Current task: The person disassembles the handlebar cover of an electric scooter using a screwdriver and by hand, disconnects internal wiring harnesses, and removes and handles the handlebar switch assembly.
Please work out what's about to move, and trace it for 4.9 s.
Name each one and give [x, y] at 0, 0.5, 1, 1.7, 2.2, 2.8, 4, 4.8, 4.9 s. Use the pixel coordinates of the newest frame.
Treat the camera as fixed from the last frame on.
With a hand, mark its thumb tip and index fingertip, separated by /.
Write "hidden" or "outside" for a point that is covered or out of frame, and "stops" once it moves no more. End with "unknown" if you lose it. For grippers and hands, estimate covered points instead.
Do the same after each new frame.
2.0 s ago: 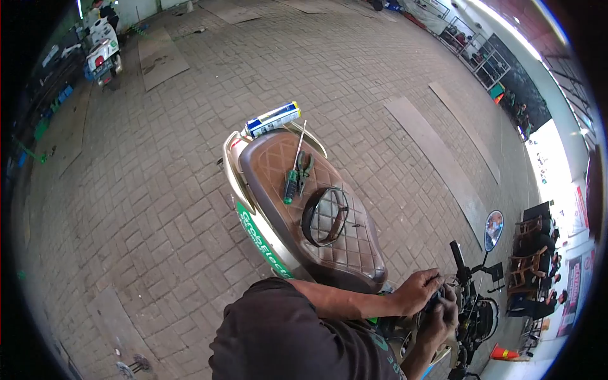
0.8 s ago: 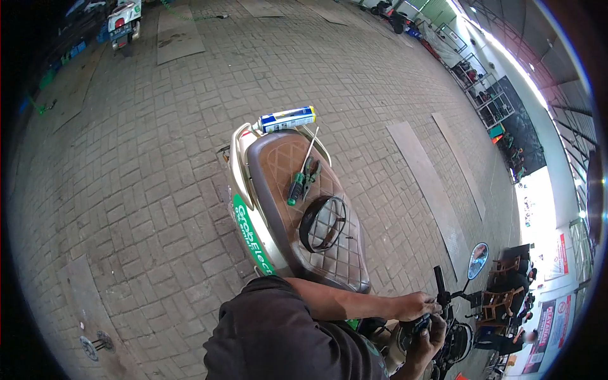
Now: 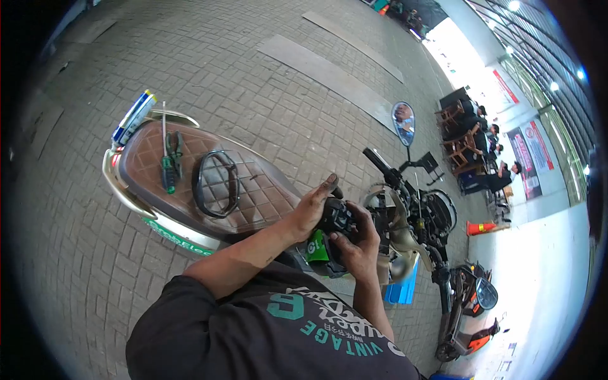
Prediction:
black handlebar switch assembly: [339, 218] [343, 204] [333, 190] [305, 187] [297, 177] [331, 138] [328, 163] [328, 161] [333, 163]
long screwdriver with black and yellow handle: hidden hidden hidden [429, 207] [431, 208] [313, 223] [239, 162] [247, 159] [247, 159]
left hand: [331, 177]/[341, 195] [355, 213]/[340, 188] [346, 201]/[337, 181] [309, 183]/[305, 171] [304, 173]/[297, 162] [343, 151]/[335, 130] [340, 177]/[332, 158] [334, 165]/[332, 151] [340, 166]/[337, 153]
right hand: [331, 234]/[349, 207] [333, 217]/[368, 204] [336, 231]/[361, 214] [403, 250]/[415, 248] [431, 226]/[436, 221] [323, 252]/[327, 239] [229, 203]/[236, 171] [364, 235]/[371, 225] [375, 236]/[377, 229]

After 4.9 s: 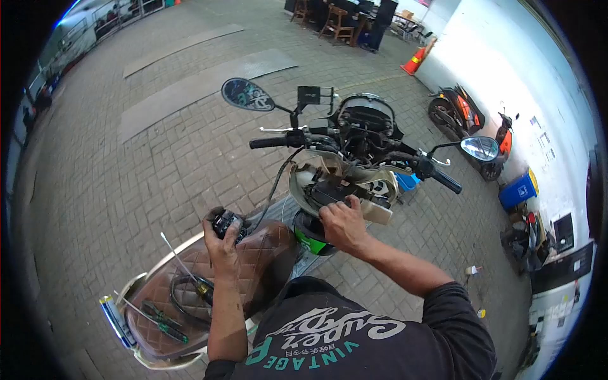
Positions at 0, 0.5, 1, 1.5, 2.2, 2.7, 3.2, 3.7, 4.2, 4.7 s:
black handlebar switch assembly: [228, 225] [218, 229] [222, 231] [259, 224] [327, 229] [317, 219] [326, 205] [381, 204] [396, 188] [384, 196]
gold handlebar cover with display: [339, 190] [376, 156] [364, 120] [366, 128] stops
left hand: [234, 222]/[222, 210] [225, 225]/[212, 212] [229, 227]/[214, 216] [268, 225]/[248, 205] [309, 215]/[320, 196] [280, 189]/[302, 187] [293, 173]/[309, 171] [372, 168]/[365, 171] [402, 193]/[389, 180] [390, 199]/[385, 192]
right hand: [330, 220]/[326, 213] [395, 97]/[399, 93] [387, 73]/[391, 75] [348, 152]/[351, 140] [335, 236]/[341, 221] [324, 235]/[339, 207] [339, 232]/[353, 200] [387, 221]/[383, 184] [402, 200]/[384, 177] [383, 180]/[375, 184]

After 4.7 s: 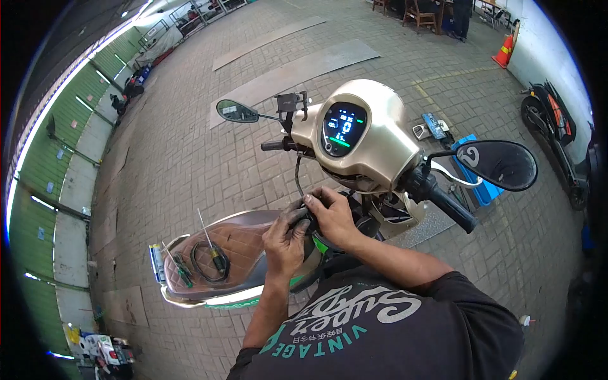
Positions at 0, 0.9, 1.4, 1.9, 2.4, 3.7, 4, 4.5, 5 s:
black handlebar switch assembly: [304, 217] [301, 213] [306, 223] [311, 225] [317, 211] [287, 228] [289, 220] [297, 213] [288, 215]
left hand: [307, 221]/[302, 212] [296, 218]/[292, 210] [298, 223]/[305, 211] [285, 211]/[300, 202] [285, 198]/[300, 191] [258, 221]/[270, 206] [260, 217]/[276, 207] [263, 203]/[280, 194] [253, 206]/[271, 196]
right hand: [305, 198]/[306, 200] [297, 194]/[297, 195] [297, 223]/[299, 205] [312, 233]/[312, 211] [323, 205]/[323, 196] [292, 236]/[287, 221] [296, 234]/[293, 219] [300, 230]/[294, 211] [293, 229]/[286, 214]

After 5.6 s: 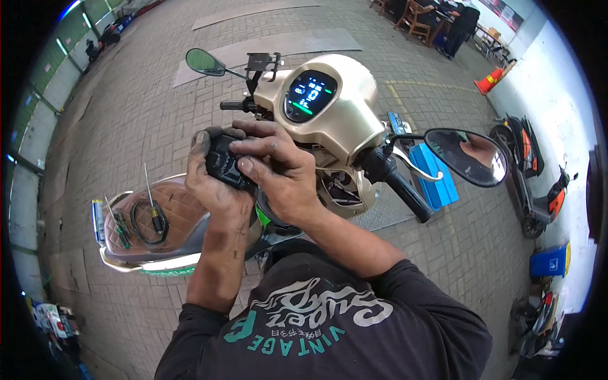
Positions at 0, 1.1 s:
black handlebar switch assembly: [229, 161] [253, 195]
left hand: [198, 142]/[215, 133] [230, 185]/[233, 174]
right hand: [237, 174]/[231, 153] [260, 195]/[256, 182]

